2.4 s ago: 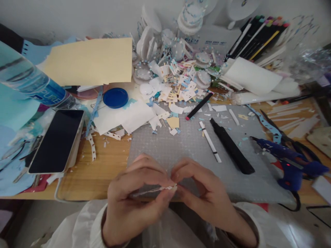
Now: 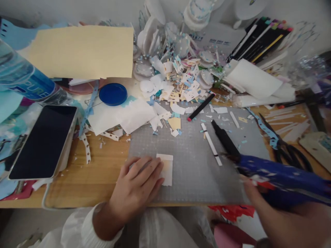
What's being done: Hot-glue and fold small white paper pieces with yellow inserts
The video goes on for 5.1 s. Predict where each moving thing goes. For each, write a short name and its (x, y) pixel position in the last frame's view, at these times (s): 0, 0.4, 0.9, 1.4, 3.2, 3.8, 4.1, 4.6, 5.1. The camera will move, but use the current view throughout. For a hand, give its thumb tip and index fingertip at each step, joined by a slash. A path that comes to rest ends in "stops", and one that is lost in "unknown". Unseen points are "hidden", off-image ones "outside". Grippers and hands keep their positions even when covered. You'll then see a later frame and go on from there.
small white paper with yellow insert: (164, 169) (165, 168) (166, 168) (166, 169) (182, 186) (172, 179) stops
blue hot glue gun: hidden (217, 171) (210, 169) (208, 173) (277, 160) stops
left hand: (161, 175)/(164, 166) (163, 174)/(167, 163) (163, 174)/(167, 162) (162, 174)/(167, 163) (184, 169)/(169, 161) (177, 166)/(170, 159) (177, 159)/(171, 161) stops

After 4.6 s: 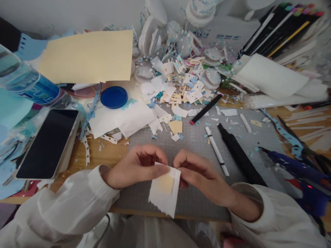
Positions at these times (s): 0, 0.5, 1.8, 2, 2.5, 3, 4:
small white paper with yellow insert: (165, 189) (164, 189) (172, 175) (168, 173) (165, 173) (171, 164) (156, 238)
left hand: (169, 169)/(165, 171) (171, 169)/(165, 172) (168, 154)/(167, 156) (167, 152)/(166, 155) (171, 159)/(168, 163) (167, 156)/(165, 160) (178, 215)/(170, 212)
right hand: (177, 169)/(179, 176) (176, 169)/(177, 176) (174, 163)/(183, 177) (169, 165)/(183, 178) (168, 167)/(179, 177) (178, 159)/(180, 164) outside

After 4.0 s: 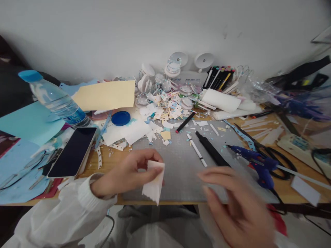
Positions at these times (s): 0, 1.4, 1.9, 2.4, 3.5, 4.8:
small white paper with yellow insert: (154, 182) (159, 161) (159, 162) (164, 164) stops
blue hot glue gun: (256, 160) (256, 160) (256, 158) (241, 180) (201, 176) (224, 154)
left hand: (165, 167)/(161, 171) (156, 159)/(159, 149) (158, 191)/(163, 174) (158, 192)/(165, 175) (159, 191)/(164, 176) (156, 192)/(165, 174)

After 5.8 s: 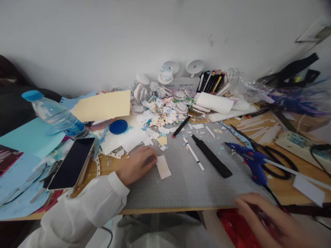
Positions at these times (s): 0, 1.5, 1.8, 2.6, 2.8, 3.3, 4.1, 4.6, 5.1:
small white paper with yellow insert: (163, 167) (163, 150) (163, 149) (157, 152) (156, 152) (159, 157) (159, 159) (160, 158) (167, 159)
left hand: (157, 161)/(159, 160) (154, 147)/(152, 146) (155, 148)/(152, 148) (162, 157)/(166, 158) (162, 154)/(162, 163) (161, 159)/(162, 167) (161, 164)/(165, 169) (162, 162)/(168, 167) (163, 162)/(163, 171)

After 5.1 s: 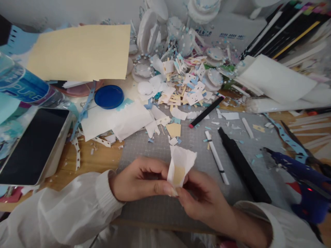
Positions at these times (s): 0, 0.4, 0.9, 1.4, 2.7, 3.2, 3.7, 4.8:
small white paper with yellow insert: (180, 170) (194, 186) (194, 191) (187, 182) (194, 160) (192, 161) (195, 162) (160, 186)
left hand: (178, 192)/(173, 198) (178, 209)/(169, 192) (174, 199)/(169, 194) (175, 192)/(171, 196) unknown
right hand: (173, 191)/(179, 195) (169, 192)/(181, 197) (171, 194)/(179, 196) (181, 188)/(188, 203) (192, 165)/(198, 189) (190, 166)/(197, 191) (188, 170)/(194, 192) (222, 218)/(212, 213)

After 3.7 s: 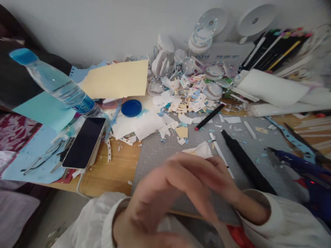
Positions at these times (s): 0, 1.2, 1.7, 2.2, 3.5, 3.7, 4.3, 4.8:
small white paper with yellow insert: (199, 151) (173, 173) stops
blue hot glue gun: (306, 169) (306, 169) (317, 174) (300, 195) (213, 187) (227, 192) (213, 189) (211, 186)
left hand: (212, 222)/(214, 203) (166, 178)/(172, 174) (165, 175)/(171, 171) stops
right hand: (193, 155)/(199, 176) (224, 197)/(215, 191) (290, 180)/(302, 188) (246, 197)/(263, 218) (210, 190)/(212, 188) (218, 192)/(218, 190) (212, 192)/(214, 192) (209, 189)/(213, 187)

